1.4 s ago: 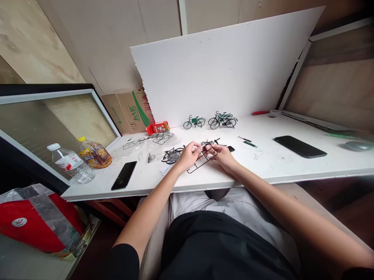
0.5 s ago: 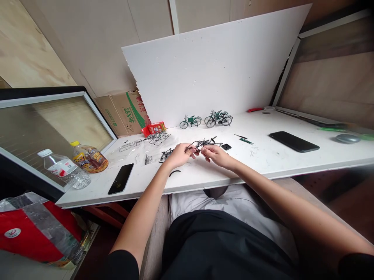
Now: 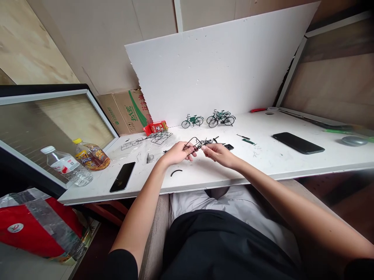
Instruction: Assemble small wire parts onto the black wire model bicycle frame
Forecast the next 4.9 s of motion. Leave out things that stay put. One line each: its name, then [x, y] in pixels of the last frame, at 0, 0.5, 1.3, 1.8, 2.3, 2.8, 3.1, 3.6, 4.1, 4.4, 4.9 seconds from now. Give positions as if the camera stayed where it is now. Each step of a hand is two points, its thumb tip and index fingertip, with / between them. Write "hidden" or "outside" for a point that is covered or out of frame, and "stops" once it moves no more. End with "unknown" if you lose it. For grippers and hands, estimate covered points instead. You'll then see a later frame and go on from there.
black rectangular wire parts frame: [193, 145] [198, 148] [200, 144] [200, 146] [202, 147] [201, 148] [200, 148] [199, 146] [181, 147] [185, 150] [193, 153]
left hand: [196, 147]/[196, 153] [200, 151]/[200, 158] [200, 149]/[200, 154] [202, 149]/[202, 155] [206, 151]/[207, 153] [209, 149]/[209, 140] [206, 145]/[208, 143] [204, 141]/[207, 145] [188, 130]/[189, 132] [191, 136]/[189, 135] [194, 137]/[195, 139]
right hand: [202, 148]/[210, 156] [204, 151]/[203, 154] [206, 146]/[206, 148] [205, 149]/[208, 152] [206, 145]/[207, 153] [204, 146]/[204, 153] [203, 145]/[202, 154] [204, 146]/[199, 153] [216, 134]/[217, 146] [213, 146]/[215, 150] [213, 145]/[212, 145]

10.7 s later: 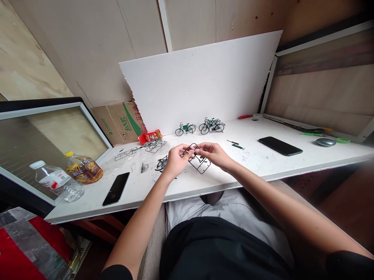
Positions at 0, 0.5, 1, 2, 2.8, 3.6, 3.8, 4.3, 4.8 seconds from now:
right hand: [195, 151]/[192, 149] [196, 152]/[195, 152] [198, 149]/[195, 152] [193, 154]/[197, 155] [196, 150]/[194, 148] [201, 142]/[197, 145] [198, 146]/[196, 151] [198, 147]/[197, 152] [197, 148]/[197, 155]

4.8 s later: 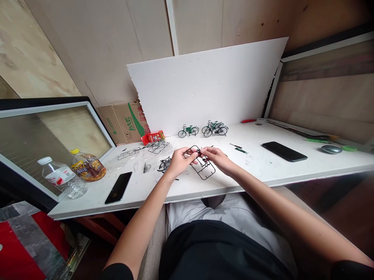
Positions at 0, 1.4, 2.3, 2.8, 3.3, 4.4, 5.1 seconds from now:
black rectangular wire parts frame: [201, 163] [202, 164] [200, 163] [201, 164] [203, 164] [204, 167] [204, 170]
left hand: [201, 153]/[197, 152] [201, 152]/[198, 155] [198, 149]/[196, 152] [200, 151]/[197, 153] [201, 153]/[199, 154] [201, 155]/[201, 158] [202, 157]/[200, 159]
right hand: [201, 150]/[201, 157] [202, 153]/[202, 153] [200, 155]/[198, 156] [200, 155]/[199, 158] [200, 152]/[203, 148] [199, 156]/[199, 155] [199, 158]/[199, 157]

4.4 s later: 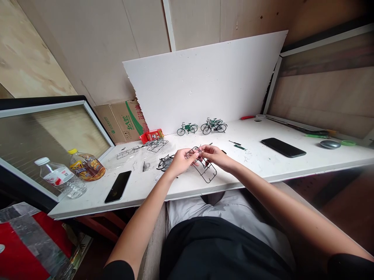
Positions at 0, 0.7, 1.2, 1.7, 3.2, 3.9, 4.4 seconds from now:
left hand: [200, 153]/[199, 155] [201, 155]/[198, 157] [200, 156]/[199, 157] [200, 157]/[199, 158] [202, 158]/[199, 161] stops
right hand: [198, 154]/[198, 153] [198, 156]/[198, 155] [197, 157]/[197, 157] [197, 158]/[197, 158] [197, 160]/[196, 160] stops

